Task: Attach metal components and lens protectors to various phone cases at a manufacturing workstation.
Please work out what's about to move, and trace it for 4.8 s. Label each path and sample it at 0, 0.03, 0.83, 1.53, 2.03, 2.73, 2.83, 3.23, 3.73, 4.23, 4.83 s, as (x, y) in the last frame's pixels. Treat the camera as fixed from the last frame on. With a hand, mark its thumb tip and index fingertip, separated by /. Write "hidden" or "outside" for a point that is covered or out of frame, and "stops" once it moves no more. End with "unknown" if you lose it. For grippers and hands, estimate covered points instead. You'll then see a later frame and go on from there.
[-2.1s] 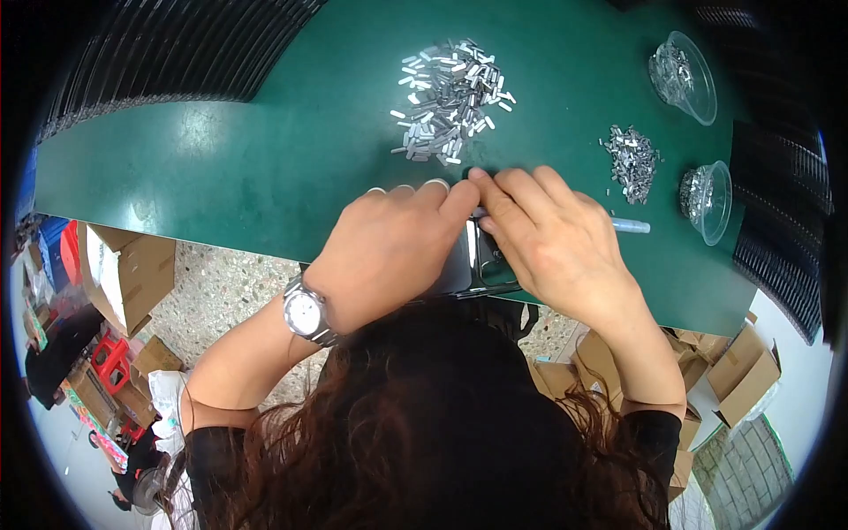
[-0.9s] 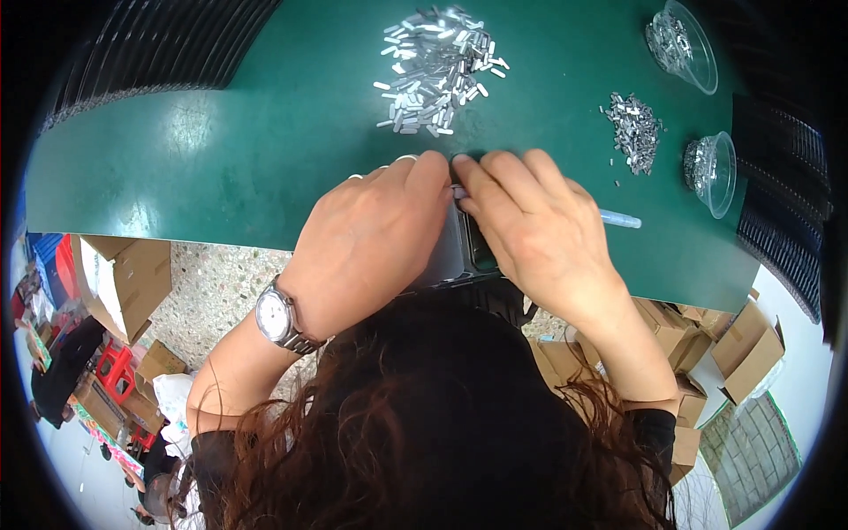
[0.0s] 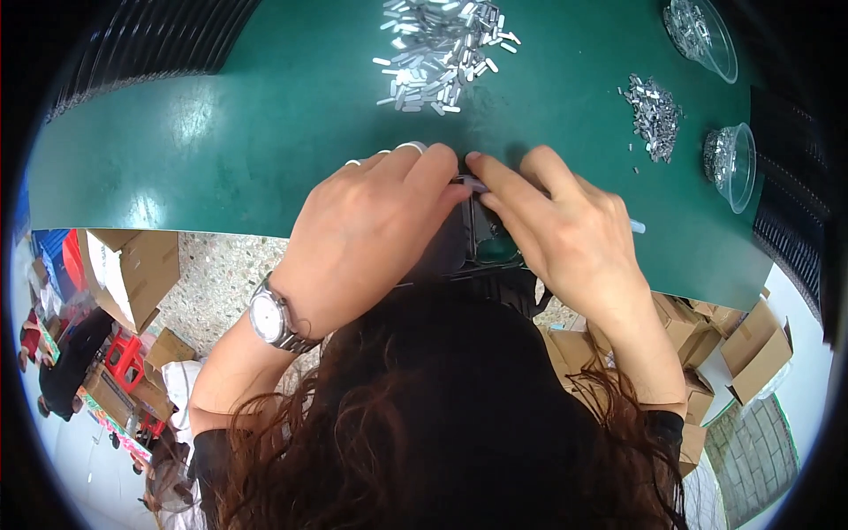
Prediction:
light blue pen-shaped tool: (554, 203) (556, 204) (577, 188) (563, 180) (538, 193) (520, 197) (518, 201) (540, 208) (580, 212) (559, 215) (548, 215)
dark phone case with clear rim: (440, 236) (440, 236) (447, 233) (441, 236) (452, 255) (450, 257) (450, 257) (447, 256) (453, 249) stops
left hand: (447, 190)/(437, 175) (447, 192)/(439, 175) (432, 185)/(450, 171) (440, 187)/(440, 173) (459, 191)/(461, 175) (450, 194)/(461, 179) (448, 198)/(461, 180) (456, 208)/(462, 192) (462, 205)/(466, 193) (454, 204)/(461, 190) (455, 194)/(462, 176)
right hand: (497, 198)/(479, 154) (497, 201)/(478, 156) (508, 191)/(489, 141) (528, 197)/(530, 159) (500, 204)/(500, 185) (502, 208)/(516, 197) (506, 210)/(517, 192) (510, 221)/(515, 201) (519, 216)/(511, 181) (507, 220)/(509, 185) (515, 211)/(516, 193)

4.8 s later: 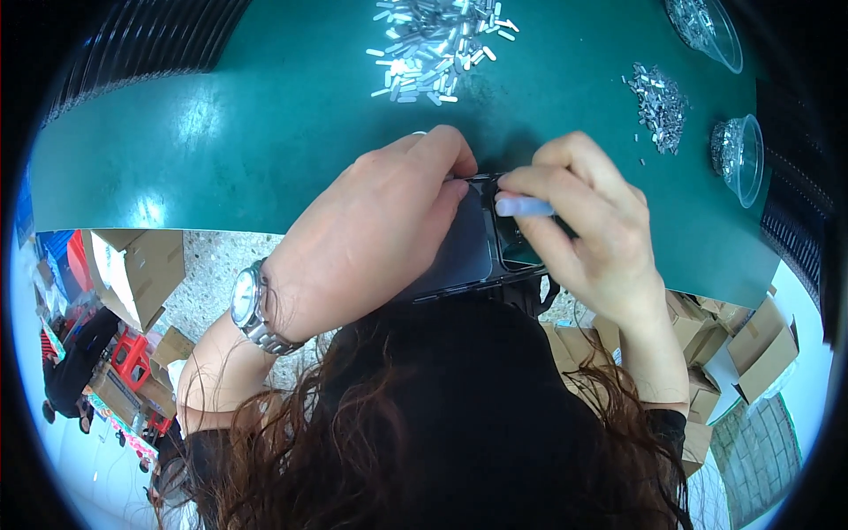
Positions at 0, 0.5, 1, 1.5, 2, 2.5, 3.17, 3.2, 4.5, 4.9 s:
light blue pen-shaped tool: (550, 208) (538, 231) (538, 223) (541, 216) (546, 217) (536, 186) (529, 185) (526, 186) (523, 162) (555, 171)
dark phone case with clear rim: (450, 241) (446, 227) (443, 227) (446, 227) (442, 223) (439, 220) (437, 224) stops
left hand: (452, 188)/(459, 169) (447, 185)/(458, 166) (438, 177)/(450, 161) (445, 164)/(455, 149) (453, 164)/(457, 154) (450, 164)/(454, 153) (446, 167)/(452, 156) (445, 167)/(452, 155) (448, 166)/(449, 154) (466, 172)/(460, 160)
right hand: (515, 204)/(515, 185) (501, 213)/(495, 183) (503, 210)/(484, 177) (511, 197)/(495, 166) (507, 207)/(490, 167) (495, 182)/(495, 171) (508, 189)/(499, 174) (507, 188)/(497, 173) (498, 168)/(509, 157) (512, 176)/(506, 141)

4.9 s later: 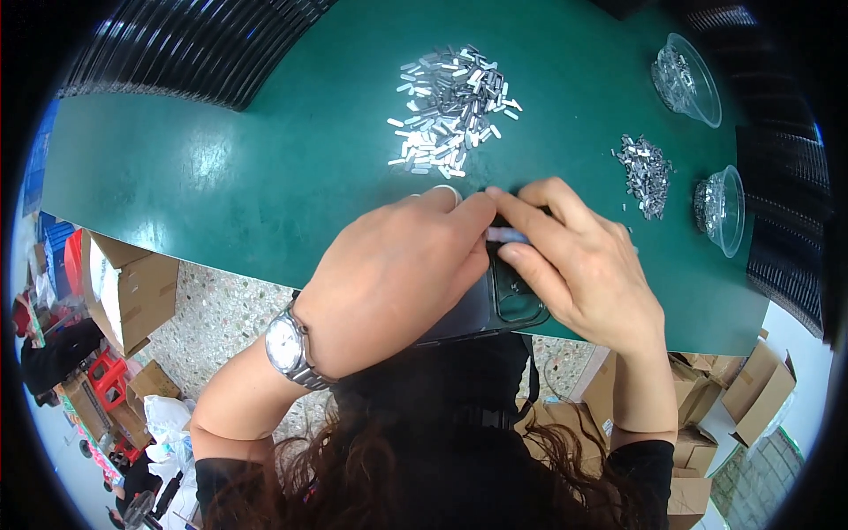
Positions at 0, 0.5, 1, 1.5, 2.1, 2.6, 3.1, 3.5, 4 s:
light blue pen-shaped tool: (550, 241) (561, 264) (565, 260) (565, 265) (658, 276) (646, 252) (648, 250) (586, 274) (572, 262)
dark phone case with clear rim: (444, 294) (448, 289) (450, 293) (451, 298) (467, 299) (484, 278) (483, 281) (481, 287) (479, 289)
left hand: (468, 243)/(463, 232) (456, 242)/(458, 233) (455, 248)/(468, 233) (460, 261)/(459, 246) (456, 277)/(493, 253) (500, 261)/(514, 247) (509, 255)/(517, 245) (514, 243)/(513, 234) (503, 248)/(516, 235)
right hand: (511, 247)/(506, 214) (507, 256)/(499, 227) (516, 257)/(493, 206) (510, 272)/(494, 231) (639, 259)/(642, 241) (626, 240)/(629, 235) (626, 239)/(632, 240) (549, 270)/(561, 249) (550, 258)/(554, 235)

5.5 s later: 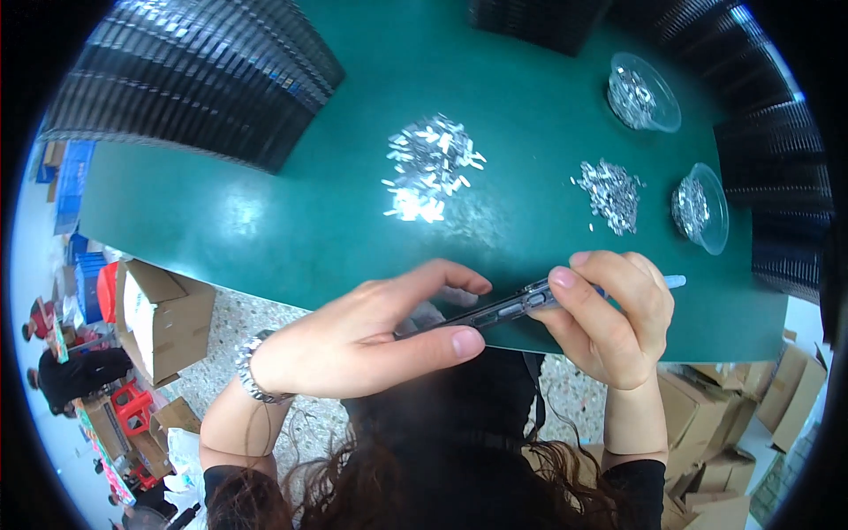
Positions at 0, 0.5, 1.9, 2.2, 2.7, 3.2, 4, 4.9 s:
light blue pen-shaped tool: (603, 290) (537, 207) (543, 209) (559, 211) (416, 157) (439, 94) (482, 133) (607, 118)
tall stack of dark phone cases: (212, 86) (212, 86) (201, 87) (236, 53) outside outside outside outside
right hand: (526, 296)/(552, 273) (533, 213)/(511, 179) (533, 216)/(511, 192) (538, 217)/(524, 188) (394, 96)/(394, 86) (420, 22)/(410, 34) (489, 43)/(460, 69) (628, 51)/(594, 46)

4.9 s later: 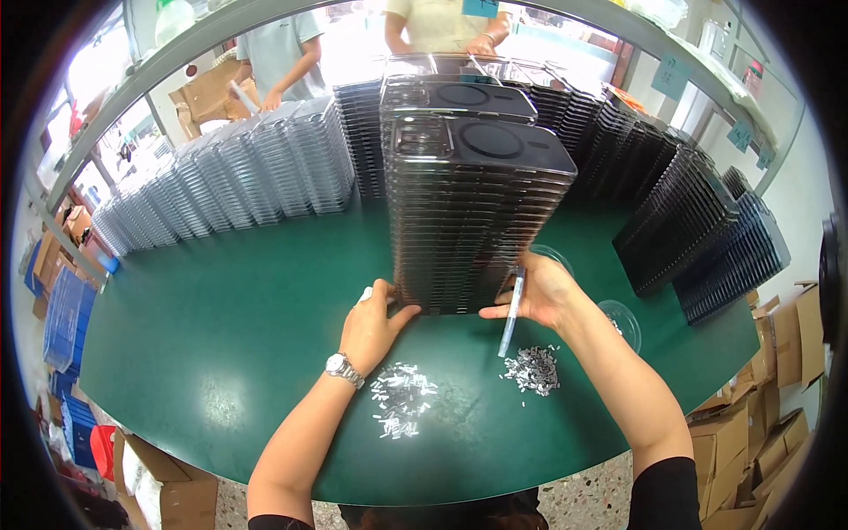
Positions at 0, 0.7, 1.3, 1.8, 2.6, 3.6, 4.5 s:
light blue pen-shaped tool: (511, 313) (578, 238) (543, 336) (539, 317) (538, 322) (666, 295) (653, 328)
tall stack of dark phone cases: (466, 219) (465, 219) (434, 220) (435, 225) (429, 219) (499, 189) (499, 189)
left hand: (415, 309)/(389, 292) (357, 174)/(350, 137) (421, 317)/(364, 249) (431, 306)/(403, 255) (427, 295)/(398, 242) (377, 290)/(345, 248) (349, 350)/(321, 291)
right hand: (514, 250)/(490, 255) (585, 159)/(562, 148) (519, 276)/(521, 266) (501, 288)/(514, 298) (505, 272)/(511, 281) (639, 288)/(675, 280) (613, 299)/(651, 286)

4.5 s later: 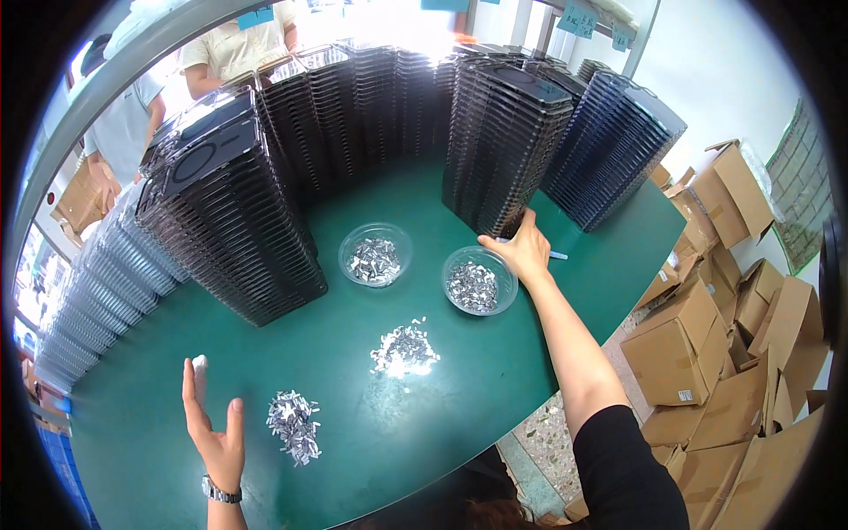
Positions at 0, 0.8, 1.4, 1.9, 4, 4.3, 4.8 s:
light blue pen-shaped tool: (543, 252) (584, 253) (566, 136) (525, 452) (436, 416) (448, 416) (431, 416)
stack of black phone cases: (504, 152) (478, 187) stops
small bunch of dark phone cases: hidden hidden (507, 120) (402, 376) (388, 495) (391, 496) (391, 482)
left hand: (231, 401)/(186, 360) (437, 103)/(400, 104) (509, 73)/(509, 90) (412, 410)/(358, 325) (377, 515)/(386, 477) (375, 521)/(388, 480) (380, 515)/(378, 473)
right hand: (485, 241)/(524, 211) (567, 209)/(558, 203) (533, 86)/(512, 101) (477, 453)/(449, 390) (422, 448)/(377, 439) (420, 441)/(389, 446) (400, 432)/(377, 440)

